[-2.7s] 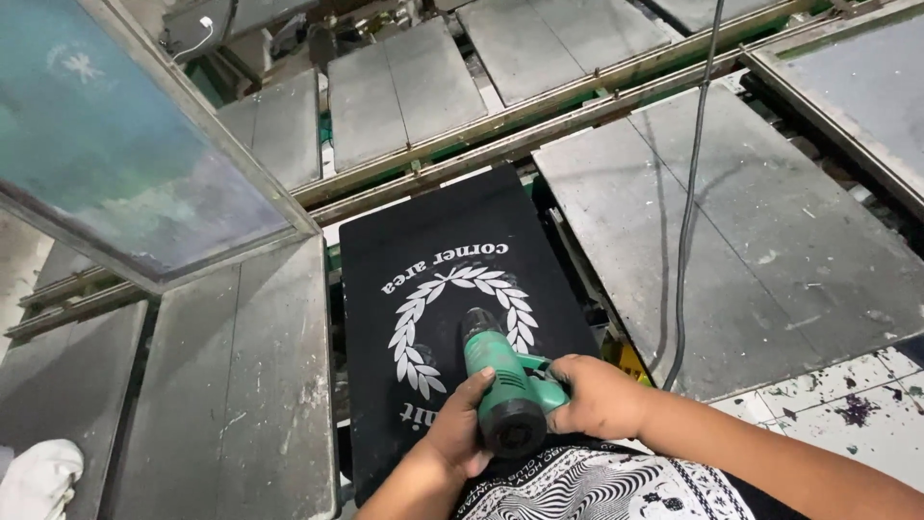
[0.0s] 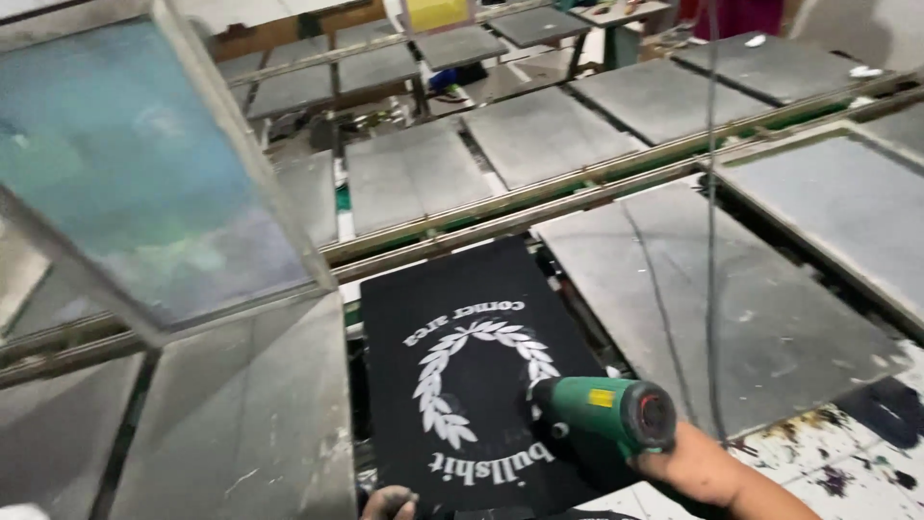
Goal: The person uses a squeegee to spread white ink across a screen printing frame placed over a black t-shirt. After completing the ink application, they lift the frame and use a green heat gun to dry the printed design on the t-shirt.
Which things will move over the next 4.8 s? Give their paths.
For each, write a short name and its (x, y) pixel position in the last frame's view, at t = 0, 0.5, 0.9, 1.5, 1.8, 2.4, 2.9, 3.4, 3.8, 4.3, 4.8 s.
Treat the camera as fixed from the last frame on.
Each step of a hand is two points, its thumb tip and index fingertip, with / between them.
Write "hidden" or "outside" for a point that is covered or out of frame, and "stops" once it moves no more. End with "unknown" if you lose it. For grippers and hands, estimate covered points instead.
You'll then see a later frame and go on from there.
green heat gun: (606, 412) (595, 428) (599, 431) (637, 400) (639, 387) (630, 375) (628, 370) (629, 366) (628, 372) (621, 393) (607, 440)
left hand: (411, 501)/(412, 493) outside outside (432, 503)/(430, 501) (457, 502)/(455, 504) (458, 513)/(456, 510) outside/(439, 514) (445, 516)/(444, 512) (449, 514)/(448, 512) (412, 509)/(419, 492) (373, 507)/(404, 490)
right hand: (633, 463)/(628, 443) (610, 481)/(611, 458) (617, 485)/(618, 465) (673, 442)/(658, 424) (674, 426)/(658, 404) (662, 412)/(659, 406) (660, 407)/(651, 401) (660, 403)/(656, 399) (659, 409)/(659, 406) (650, 435)/(646, 427) (630, 492)/(641, 491)

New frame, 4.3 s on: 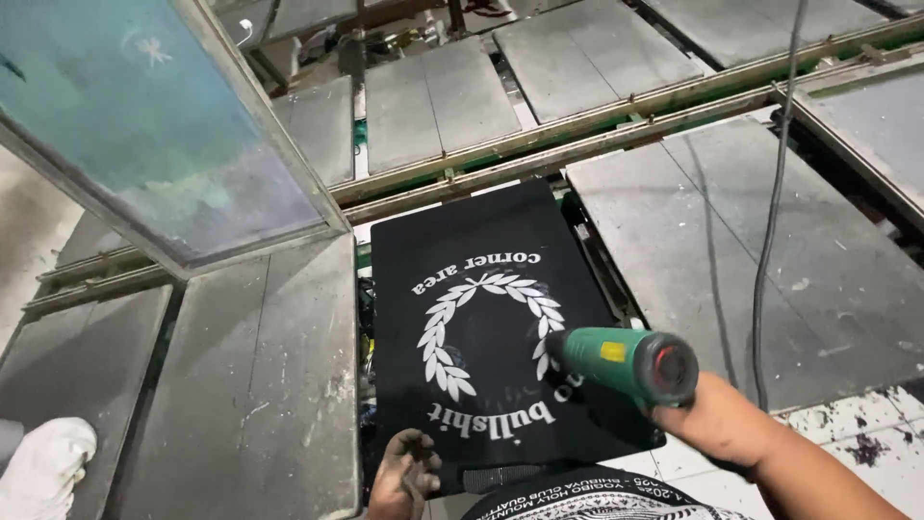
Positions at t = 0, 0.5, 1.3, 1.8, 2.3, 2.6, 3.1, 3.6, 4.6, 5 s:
green heat gun: (624, 364) (600, 413) (654, 389) (652, 347) (654, 352) (654, 365) (602, 392) (591, 428) (646, 387) (627, 341)
left hand: (407, 451)/(416, 435) (369, 447)/(398, 434) (361, 446)/(395, 428) (361, 459)/(384, 435) (362, 458)/(385, 435) (361, 447)/(390, 425) (352, 426)/(383, 414) (360, 425)/(394, 420) (346, 436)/(374, 422) (355, 452)/(371, 436)
right hand: (649, 411)/(646, 401) (615, 469)/(628, 467) (679, 447)/(670, 428) (681, 395)/(655, 377) (693, 400)/(678, 397) (685, 417)/(670, 404) (629, 454)/(625, 441) (607, 497)/(613, 483) (687, 431)/(689, 420) (669, 384)/(654, 371)

